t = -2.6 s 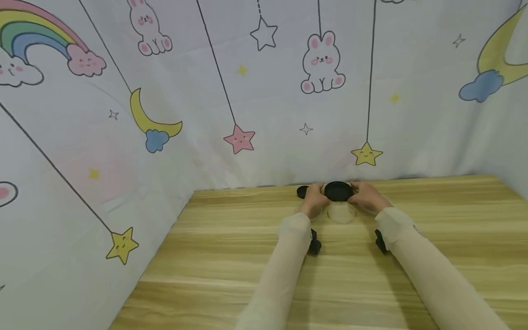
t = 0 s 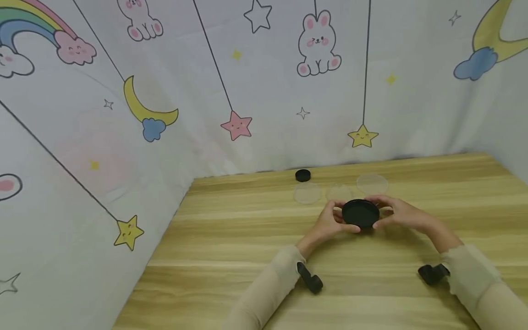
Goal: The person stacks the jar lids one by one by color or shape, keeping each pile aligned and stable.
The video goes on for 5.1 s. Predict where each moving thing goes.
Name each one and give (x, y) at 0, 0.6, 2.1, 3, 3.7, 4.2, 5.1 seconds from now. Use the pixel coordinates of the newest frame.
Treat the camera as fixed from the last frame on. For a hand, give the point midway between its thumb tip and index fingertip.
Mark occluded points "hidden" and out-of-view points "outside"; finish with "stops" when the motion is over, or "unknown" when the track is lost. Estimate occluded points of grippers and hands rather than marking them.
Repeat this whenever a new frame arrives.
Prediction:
large black lid: (361, 214) (359, 220) (362, 224) stops
small black lid: (303, 175) (303, 175) (303, 175) (303, 175) (302, 177) (301, 173) (314, 170)
left hand: (346, 214) (345, 220) (291, 170) (289, 172) (289, 177) (292, 174) (306, 170)
right hand: (361, 211) (361, 218) (337, 166) (310, 168) (304, 174) (303, 171) (313, 169)

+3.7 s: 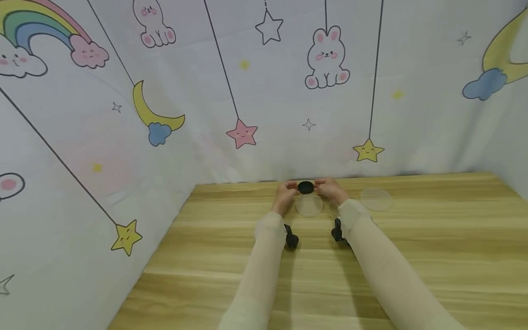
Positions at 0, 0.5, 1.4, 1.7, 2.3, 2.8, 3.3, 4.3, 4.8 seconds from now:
small black lid: (306, 187) (305, 184) (319, 181) (337, 200) (353, 217) (362, 230) (363, 234) stops
left hand: (292, 187) (295, 183) (310, 181) (329, 199) (343, 215) (354, 227) (355, 233) stops
right hand: (307, 184) (306, 181) (318, 180) (334, 197) (350, 215) (359, 227) (360, 232) stops

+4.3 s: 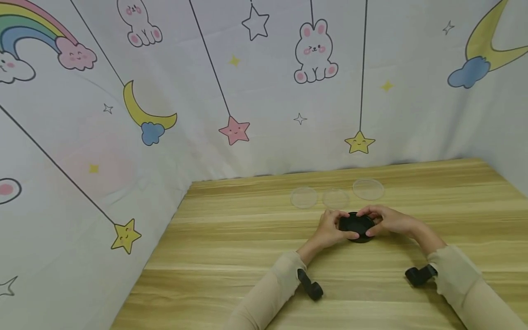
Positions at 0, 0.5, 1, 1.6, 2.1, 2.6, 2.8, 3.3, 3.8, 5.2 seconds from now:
large clear lid: (368, 189) (368, 189) (368, 189) (368, 189) (366, 190) (368, 188) (368, 184) (359, 170) (331, 170) (295, 220)
left hand: (348, 224) (348, 223) (351, 194) (349, 185) (349, 191) (350, 186) (351, 183) (343, 170) (315, 171) (284, 216)
right hand: (354, 223) (354, 221) (369, 187) (371, 186) (369, 189) (370, 186) (371, 182) (364, 168) (338, 168) (296, 216)

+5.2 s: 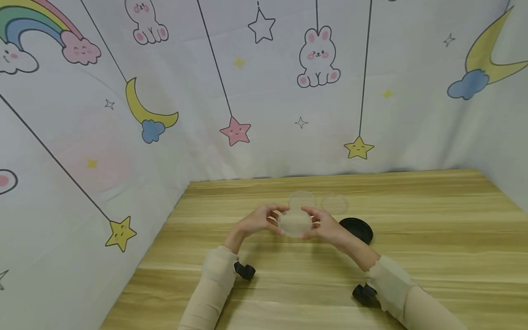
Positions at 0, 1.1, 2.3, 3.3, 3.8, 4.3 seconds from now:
large clear lid: (295, 223) (294, 233) stops
left hand: (283, 219) (283, 231) (283, 200) (284, 204) (284, 205) (282, 200)
right hand: (295, 219) (296, 233) (305, 195) (302, 198) (302, 201) (299, 196)

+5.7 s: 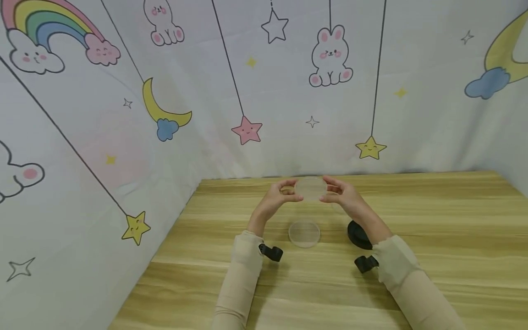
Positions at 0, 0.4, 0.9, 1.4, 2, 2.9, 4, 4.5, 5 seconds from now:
medium clear lid: (309, 188) (307, 190) (301, 210) (302, 225) (303, 230) stops
left hand: (296, 188) (292, 190) (287, 207) (290, 223) (292, 228) (293, 227) (293, 224) (308, 200) (334, 193)
right hand: (316, 186) (313, 187) (304, 205) (304, 218) (305, 226) (305, 223) (307, 217) (330, 192) (350, 190)

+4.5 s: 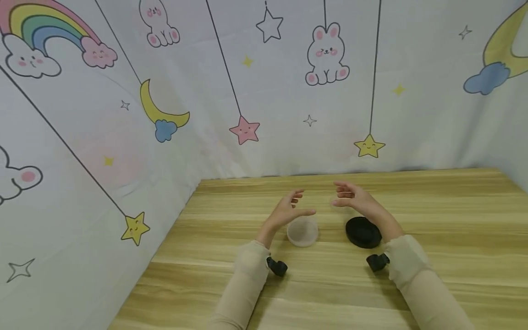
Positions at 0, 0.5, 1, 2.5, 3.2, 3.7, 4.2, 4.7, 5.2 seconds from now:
small clear lid: (343, 204) (343, 204) (343, 204) (347, 204) (344, 200) (340, 190) (336, 186) (321, 194) (305, 209)
left hand: (305, 199) (332, 192) (333, 200) (335, 207) (333, 202) (330, 192) (325, 189) (311, 196) (295, 210)
right hand: (327, 191) (348, 188) (349, 197) (348, 201) (345, 197) (341, 189) (337, 185) (321, 193) (306, 205)

